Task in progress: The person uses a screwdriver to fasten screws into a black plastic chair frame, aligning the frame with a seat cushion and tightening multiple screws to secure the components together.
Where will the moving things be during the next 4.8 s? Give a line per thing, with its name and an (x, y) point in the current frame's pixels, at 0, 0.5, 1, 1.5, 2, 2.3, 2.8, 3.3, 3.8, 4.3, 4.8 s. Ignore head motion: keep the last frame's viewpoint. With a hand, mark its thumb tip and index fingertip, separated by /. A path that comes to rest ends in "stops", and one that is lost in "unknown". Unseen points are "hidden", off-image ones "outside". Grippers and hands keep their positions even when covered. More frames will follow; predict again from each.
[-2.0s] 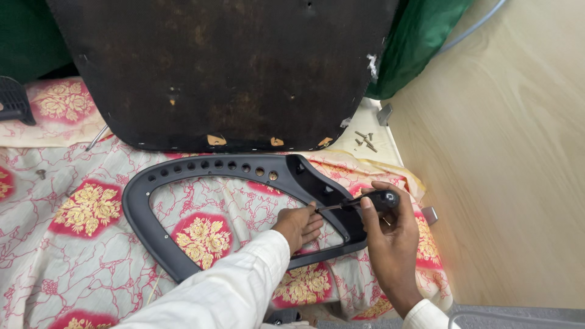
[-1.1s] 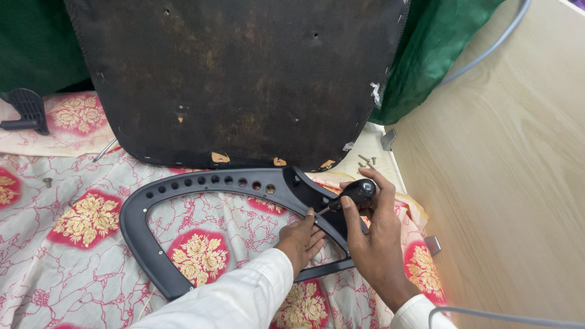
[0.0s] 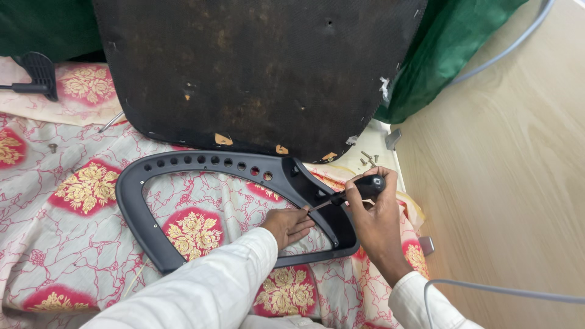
black-handled screwdriver: (353, 192) (351, 198) (328, 185) (353, 197) (347, 194) (348, 192) (339, 189) (345, 193) (333, 195) (332, 188) (320, 173)
left hand: (308, 209)/(307, 214) (306, 211)/(303, 214) (301, 211)/(302, 212) (294, 205)/(306, 212) (299, 212)/(304, 216) (298, 212)/(304, 216) (298, 210)/(303, 214) (298, 214)/(303, 218) (311, 206)/(305, 211) (307, 206)/(309, 208) (303, 208)/(303, 212)
right hand: (349, 185)/(365, 177) (350, 199)/(373, 174) (327, 188)/(345, 155) (369, 192)/(391, 176) (356, 191)/(375, 173) (356, 189)/(376, 169) (349, 189)/(364, 160) (364, 183)/(370, 166) (344, 188)/(343, 184) (339, 181)/(342, 173) (327, 168)/(328, 144)

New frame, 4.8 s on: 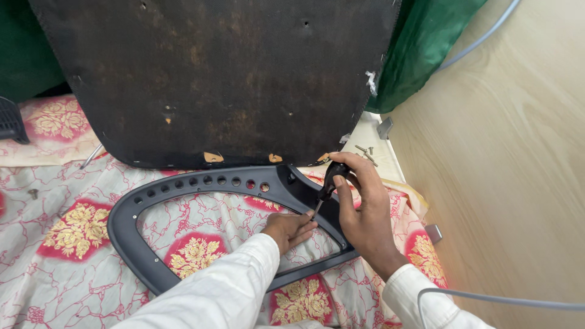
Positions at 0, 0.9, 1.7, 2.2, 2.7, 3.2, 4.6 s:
black-handled screwdriver: (329, 185) (328, 184) (317, 188) (324, 180) (338, 185) (331, 182) (352, 189)
left hand: (310, 214)/(310, 219) (308, 212)/(311, 215) (308, 214)/(312, 221) (309, 213)/(308, 218) (309, 214)/(311, 217) (306, 207)/(312, 216) (323, 218)/(310, 227)
right hand: (335, 178)/(334, 154) (327, 180)/(331, 167) (318, 183)/(318, 161) (327, 167)/(332, 145) (335, 182)/(349, 157) (328, 178)/(335, 153) (365, 176)/(360, 161)

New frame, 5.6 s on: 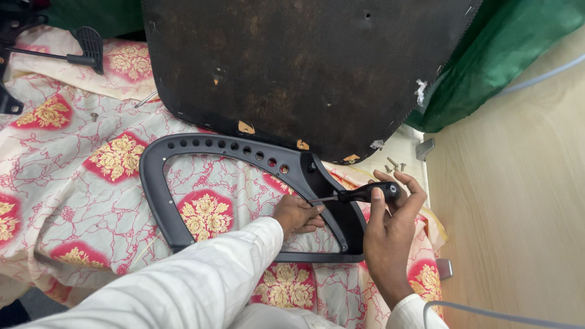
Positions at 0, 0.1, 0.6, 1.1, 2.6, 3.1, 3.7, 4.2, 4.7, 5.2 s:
black-handled screwdriver: (360, 195) (366, 194) (381, 200) (383, 205) (362, 193) (358, 196) (369, 205) (359, 195) (353, 184) (338, 171)
left hand: (322, 208)/(317, 215) (323, 209)/(317, 215) (321, 216)/(322, 215) (316, 226)/(323, 214) (316, 226)/(321, 215) (317, 225)/(322, 215) (317, 224)/(322, 217) (318, 222)/(321, 218) (313, 210)/(317, 214) (315, 208)/(316, 213)
right hand: (378, 192)/(396, 174) (382, 190)/(401, 173) (404, 197)/(418, 188) (405, 204)/(424, 196) (380, 194)/(385, 168) (358, 189)/(378, 171) (376, 199)/(395, 185) (367, 194)/(381, 171) (356, 167)/(372, 154) (337, 164)/(354, 137)

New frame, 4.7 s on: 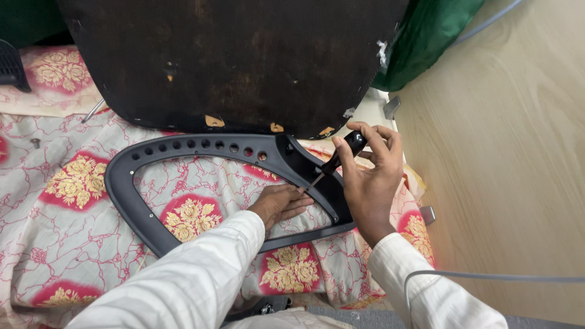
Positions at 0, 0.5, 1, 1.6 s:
black-handled screwdriver: (336, 159) (320, 150) (325, 147) (334, 152)
right hand: (337, 141)/(350, 125) (318, 143)/(330, 111) (332, 132)/(336, 111) (342, 140)/(348, 120)

